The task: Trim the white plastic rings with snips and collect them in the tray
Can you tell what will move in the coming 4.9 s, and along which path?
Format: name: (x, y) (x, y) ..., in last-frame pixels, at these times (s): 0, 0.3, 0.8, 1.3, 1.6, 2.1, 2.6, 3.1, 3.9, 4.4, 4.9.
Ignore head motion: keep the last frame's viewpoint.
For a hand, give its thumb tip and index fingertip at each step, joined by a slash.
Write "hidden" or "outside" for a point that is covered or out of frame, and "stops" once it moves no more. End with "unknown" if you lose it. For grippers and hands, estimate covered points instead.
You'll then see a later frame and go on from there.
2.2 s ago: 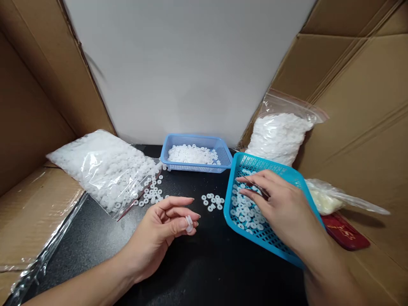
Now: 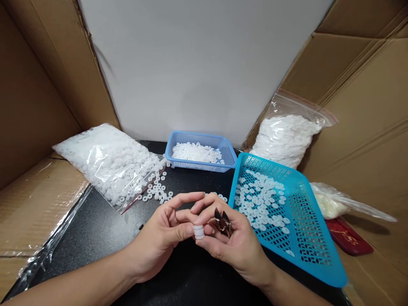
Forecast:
dark metal thread snips: (222, 223) (222, 221) (222, 222) (218, 214) (218, 149) (173, 204) (185, 189) (177, 194) (195, 209) (204, 214) (203, 224)
short stack of white plastic rings: (199, 231) (199, 231) (199, 230) (200, 218) (208, 151) hidden hidden hidden hidden hidden hidden
short stack of white plastic rings: hidden hidden hidden hidden hidden hidden hidden hidden (171, 211) (176, 214) (176, 218)
left hand: (204, 225)/(205, 196) (206, 227)/(203, 199) (205, 227)/(204, 201) (161, 186)/(164, 188) (143, 230)/(146, 229) (146, 213)/(156, 214) (149, 197)/(157, 193) (157, 214)/(158, 213) (170, 212)/(172, 212) (171, 211)/(169, 212) (178, 216)/(169, 213)
right hand: (192, 239)/(198, 231) (192, 239)/(197, 231) (192, 237)/(197, 228) (195, 219)/(197, 214) (202, 151)/(204, 150) (170, 208)/(163, 208) (170, 194)/(172, 194) (164, 196)/(165, 192) (170, 208)/(173, 210) (176, 213)/(179, 214) (167, 231)/(175, 216)

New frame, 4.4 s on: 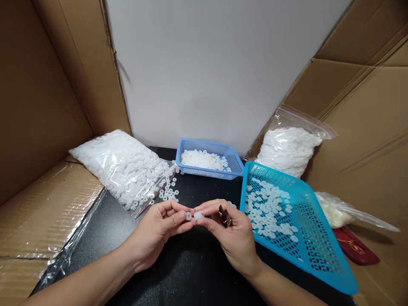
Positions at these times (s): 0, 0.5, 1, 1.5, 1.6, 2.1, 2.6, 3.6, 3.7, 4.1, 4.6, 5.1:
dark metal thread snips: (225, 217) (225, 226) (221, 227) (220, 225) (219, 225) (220, 233) (252, 208) (222, 231) (221, 229) (219, 230) (217, 228) (218, 226)
short stack of white plastic rings: (197, 216) (199, 220) (197, 227) (194, 226) (193, 225) (191, 221) (192, 226) (198, 232) stops
left hand: (194, 213)/(189, 214) (203, 218)/(189, 216) (199, 219)/(194, 222) (198, 220)/(195, 209) (198, 220)/(195, 207) (198, 220)/(190, 214) (201, 223)/(195, 217) (202, 226)/(201, 220) (203, 228)/(201, 221) (203, 228)/(198, 223) (203, 227)/(199, 217) (203, 229)/(199, 215)
right hand: (197, 216)/(200, 217) (191, 232)/(196, 218) (190, 235)/(196, 224) (191, 234)/(190, 220) (191, 232)/(189, 218) (194, 227)/(194, 221) (231, 200)/(231, 204) (192, 237)/(194, 231) (193, 239)/(195, 232) stops

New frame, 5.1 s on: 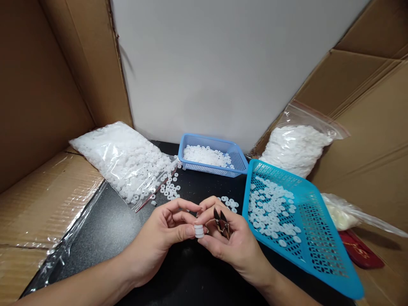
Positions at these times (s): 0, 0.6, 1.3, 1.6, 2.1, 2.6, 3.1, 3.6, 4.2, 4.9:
dark metal thread snips: (222, 224) (223, 224) (224, 151) (191, 206) (214, 206) (217, 219) (219, 226) stops
short stack of white plastic rings: hidden hidden hidden hidden (184, 218) (191, 222) (193, 229) stops
left hand: (206, 227)/(202, 212) (166, 181)/(173, 191) (158, 217)/(168, 220) (164, 217)/(177, 220) (187, 221)/(187, 199) (198, 225)/(195, 202) (200, 225)/(201, 199) (199, 225)/(201, 201) (198, 224)/(202, 202) (198, 227)/(202, 206)
right hand: (196, 238)/(196, 229) (195, 236)/(197, 229) (209, 151)/(211, 147) (188, 207)/(188, 210) (189, 206)/(191, 208) (187, 227)/(188, 221) (188, 235)/(189, 225) (188, 235)/(190, 227) stops

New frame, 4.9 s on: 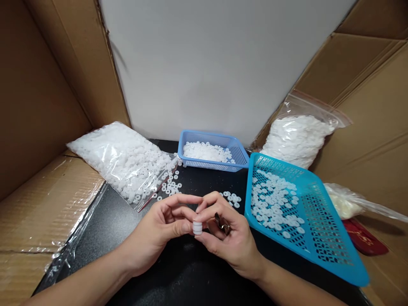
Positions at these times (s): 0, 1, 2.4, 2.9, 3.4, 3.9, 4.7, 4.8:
dark metal thread snips: (222, 224) (212, 218) (204, 226) (205, 220) (210, 233) (211, 200) (220, 204) (219, 209)
short stack of white plastic rings: (198, 228) (186, 214) (190, 222) (188, 220) (190, 222) (187, 207) (189, 213) (189, 213)
left hand: (200, 225)/(203, 203) (196, 220)/(185, 199) (198, 230)/(181, 217) (195, 226)/(184, 215) (198, 229)/(187, 216) (193, 206)/(190, 202) (194, 218)/(188, 200) (196, 221)/(189, 201)
right hand: (193, 234)/(195, 227) (213, 224)/(204, 187) (208, 228)/(195, 204) (214, 221)/(203, 202) (207, 231)/(195, 210) (222, 203)/(206, 197) (206, 198)/(199, 200) (197, 208)/(193, 205)

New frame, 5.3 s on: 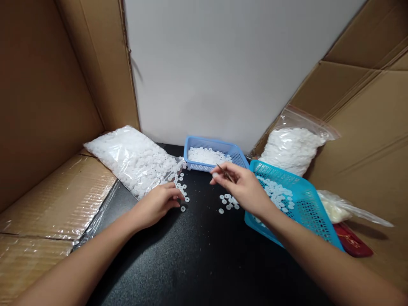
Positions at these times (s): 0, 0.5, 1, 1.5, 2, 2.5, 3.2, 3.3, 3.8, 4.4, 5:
dark metal thread snips: (226, 174) (197, 188) (211, 197) (195, 196) (202, 199) (210, 193) (218, 214) (219, 215) (223, 215) (222, 215) (221, 218)
tall stack of white plastic rings: hidden hidden hidden hidden hidden (180, 195) (198, 211) (199, 210) (201, 216) stops
left hand: (179, 201)/(183, 203) (181, 195)/(178, 194) (186, 195)/(186, 189) (180, 194)/(180, 188) (181, 196)/(180, 192) (187, 198)/(185, 197) (209, 217)/(200, 221) (207, 214)/(202, 219) (208, 216)/(207, 221) (206, 212)/(209, 214) (204, 210)/(212, 221)
right hand: (212, 173)/(210, 174) (187, 187)/(189, 182) (201, 195)/(205, 198) (187, 197)/(185, 197) (192, 200)/(191, 200) (192, 194)/(193, 194) (194, 228)/(195, 206) (193, 226)/(196, 206) (196, 230)/(197, 209) (195, 230)/(199, 209) (193, 233)/(198, 212)

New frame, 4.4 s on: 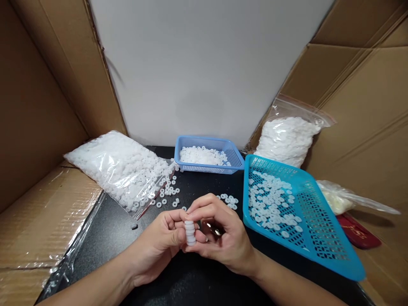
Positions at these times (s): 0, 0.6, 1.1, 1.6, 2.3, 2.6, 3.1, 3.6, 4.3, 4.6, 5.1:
dark metal thread snips: (214, 228) (213, 231) (213, 232) (210, 232) (212, 232) (211, 228) (220, 220) (195, 213) (189, 218) stops
tall stack of white plastic rings: (190, 233) (191, 234) (192, 236) (191, 233) (191, 235) (192, 238) (193, 230) (180, 211) (179, 213) (180, 215) (181, 216)
left hand: (192, 229)/(200, 227) (189, 229)/(202, 237) (198, 226)/(204, 242) (198, 227)/(200, 227) (192, 220)/(200, 232) (186, 221)/(200, 233) (192, 226)/(191, 227) (183, 210)/(177, 209) (184, 215)/(171, 217) (186, 218)/(172, 219) (186, 221)/(174, 221)
right hand: (183, 249)/(187, 222) (183, 251)/(185, 227) (184, 249)/(187, 227) (186, 242)/(186, 221) (186, 250)/(187, 224) (193, 259)/(184, 227) (201, 236)/(197, 223) (203, 221)/(194, 188) (197, 224)/(187, 197) (199, 225)/(188, 197) (200, 229)/(188, 201)

